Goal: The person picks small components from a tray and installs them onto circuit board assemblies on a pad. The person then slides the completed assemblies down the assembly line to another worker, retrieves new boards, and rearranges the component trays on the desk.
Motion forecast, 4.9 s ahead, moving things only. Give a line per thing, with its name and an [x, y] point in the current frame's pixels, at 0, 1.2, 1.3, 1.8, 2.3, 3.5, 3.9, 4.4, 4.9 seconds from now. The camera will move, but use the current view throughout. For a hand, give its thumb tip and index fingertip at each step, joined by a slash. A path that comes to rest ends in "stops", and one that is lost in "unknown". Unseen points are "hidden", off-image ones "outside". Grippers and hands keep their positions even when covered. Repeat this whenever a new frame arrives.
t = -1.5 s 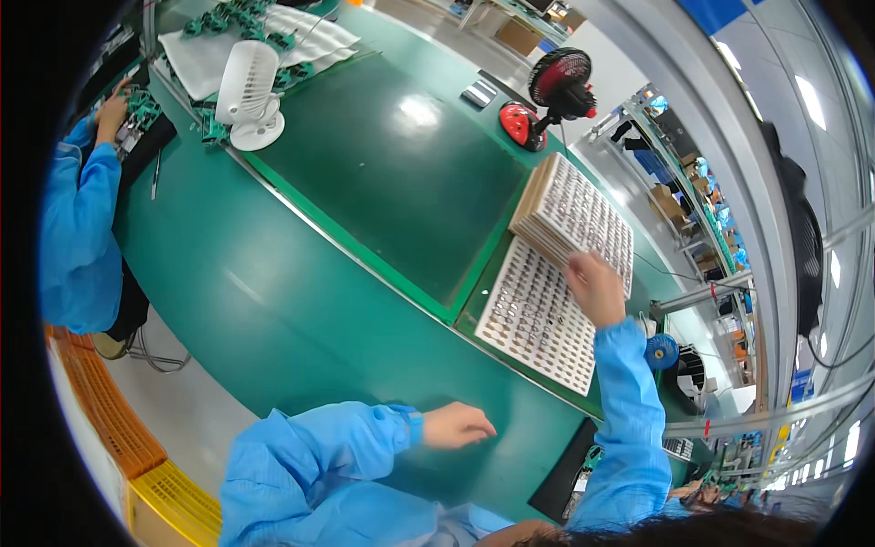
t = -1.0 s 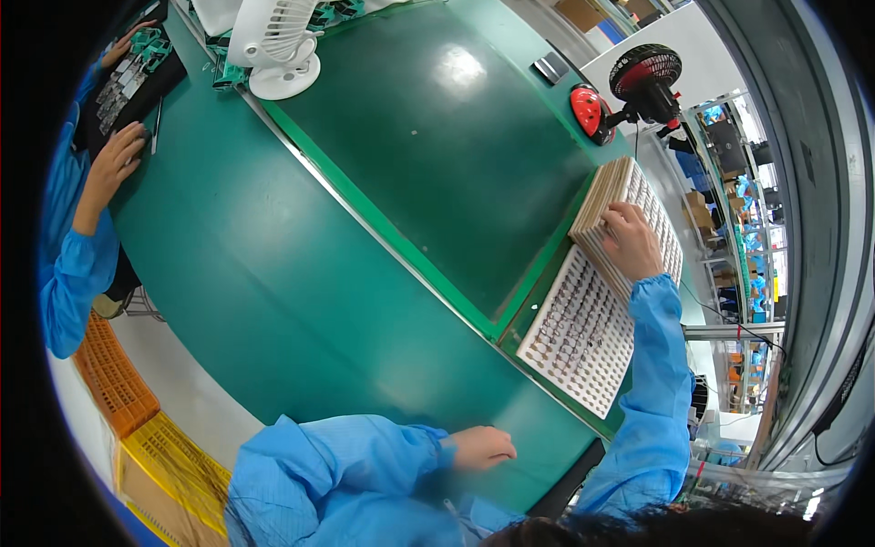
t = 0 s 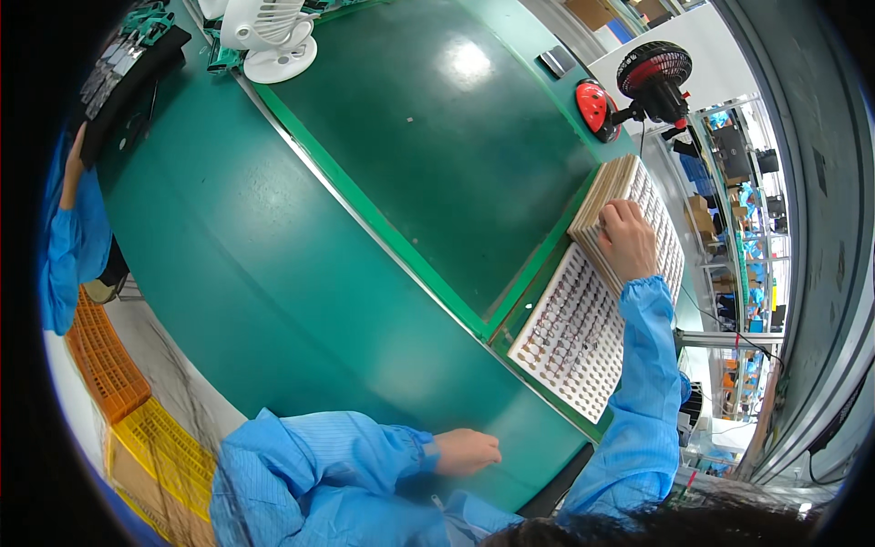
left hand: [484, 465]/[495, 463] [484, 466]/[493, 463] [485, 467]/[493, 464] [482, 467]/[494, 463] [482, 466]/[493, 462] [476, 437]/[485, 438] [471, 435]/[479, 437] stops
right hand: [608, 227]/[608, 219] [609, 222]/[602, 213] [610, 223]/[602, 213] [596, 233]/[594, 219] [595, 235]/[585, 223] unknown

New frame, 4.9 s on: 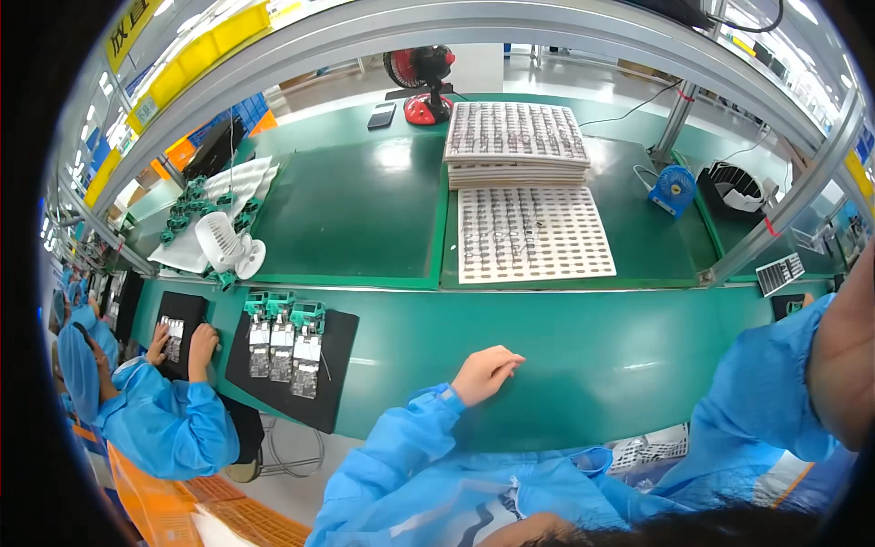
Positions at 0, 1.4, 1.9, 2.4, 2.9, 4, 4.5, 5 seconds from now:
left hand: [512, 362]/[523, 357] [448, 176]/[447, 161] [442, 161]/[445, 145] [443, 147]/[444, 129] [446, 172]/[450, 160] [483, 142]/[489, 142] [444, 172]/[440, 163] [451, 154]/[463, 161]

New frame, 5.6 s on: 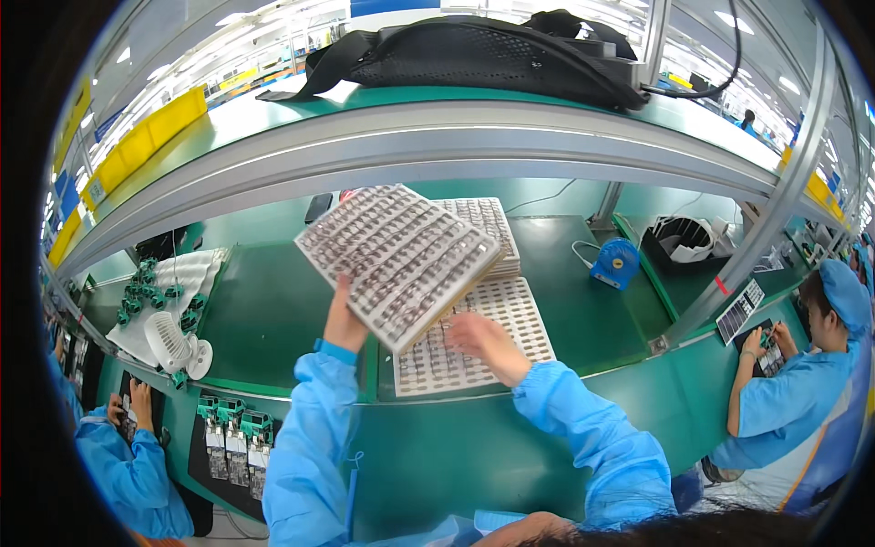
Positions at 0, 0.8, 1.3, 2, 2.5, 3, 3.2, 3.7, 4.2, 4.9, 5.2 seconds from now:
small stack of full white component trays: [399, 263] [506, 420] [525, 433] [569, 389] [546, 364] [546, 363] [545, 363] [524, 323] [517, 323] stops
half-empty white component tray: [472, 339] [472, 339] [472, 339] [472, 339] [472, 338] [477, 346] [477, 344] [437, 346] [431, 341] [429, 342] [413, 343]
left hand: [341, 276]/[365, 265] [447, 407]/[456, 391] [463, 414]/[460, 386] [392, 375]/[389, 366] [417, 364]/[418, 366] [433, 382]/[424, 376] [442, 402]/[427, 390] [382, 389]/[378, 374] [367, 386]/[363, 371] [374, 389]/[364, 370] [345, 449]/[333, 419]
right hand: [469, 316]/[451, 321] [572, 434]/[549, 423] [592, 452]/[566, 442] [623, 417]/[602, 405] [594, 385]/[573, 374] [594, 385]/[573, 373] [591, 384]/[570, 371] [549, 355]/[534, 344] [533, 349]/[521, 340] [516, 360]/[506, 363] [525, 368]/[510, 392]

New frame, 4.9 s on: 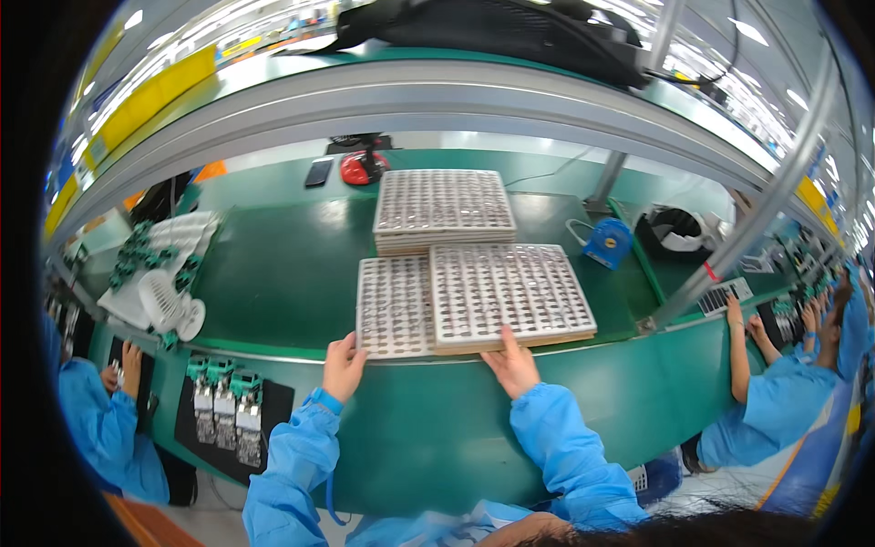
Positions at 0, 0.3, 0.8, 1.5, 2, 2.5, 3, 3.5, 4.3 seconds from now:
black pad with three circuit board assemblies: [232, 420] [232, 420] [247, 411] [403, 439] [480, 424] stops
left hand: [366, 351]/[357, 331] [336, 408]/[326, 376] [188, 413]/[179, 407] [306, 473]/[303, 466] [381, 451]/[379, 442] [386, 457]/[380, 455] [389, 459]/[382, 456] stops
right hand: [509, 328]/[498, 332] [518, 338]/[500, 361] [335, 458]/[334, 450] [504, 464]/[501, 460] [600, 323]/[602, 327] [563, 263]/[563, 260] [564, 258]/[568, 253] [568, 265]/[573, 260] [572, 257]/[572, 255]

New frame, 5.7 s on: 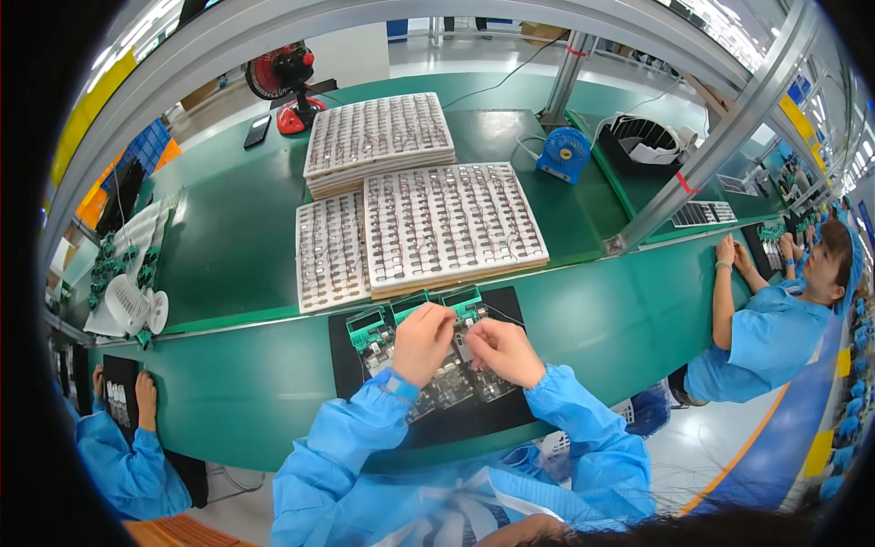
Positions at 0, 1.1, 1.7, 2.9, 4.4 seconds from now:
small wired component: [459, 328] [435, 362] [410, 330] [366, 344] [366, 337]
left hand: [452, 323]/[451, 318] [425, 359]/[433, 352] [405, 323]/[403, 317] [360, 344]/[358, 334] [356, 357]/[362, 335]
right hand: [470, 338]/[470, 343] [445, 357]/[440, 356] [421, 336]/[424, 335] [378, 355]/[377, 348] [475, 306]/[477, 306]

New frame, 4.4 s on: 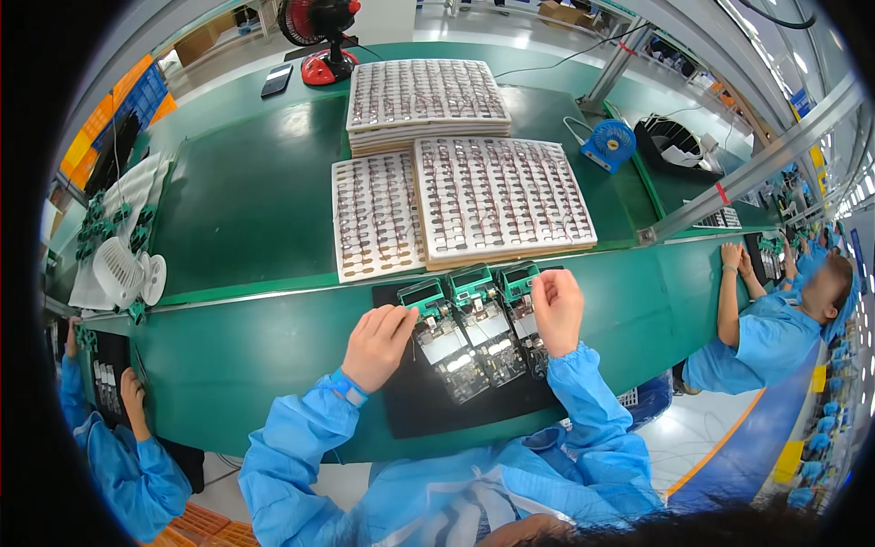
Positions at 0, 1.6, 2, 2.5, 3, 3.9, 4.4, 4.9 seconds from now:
small wired component: [416, 312] [408, 302] [406, 305] [484, 281] [471, 291] [460, 298] stops
left hand: [402, 332]/[412, 309] [402, 309]/[403, 305] [403, 311]/[402, 307] [474, 301]/[483, 288] [464, 298]/[467, 296] [454, 299]/[452, 287] [456, 308]/[460, 296] [450, 316]/[459, 288]
right hand: [529, 284]/[532, 284] [497, 315]/[499, 313] [481, 323]/[485, 320] [619, 368]/[618, 363] [632, 405]/[646, 397] [466, 307]/[468, 305] [471, 307]/[474, 301] [475, 305]/[475, 298]

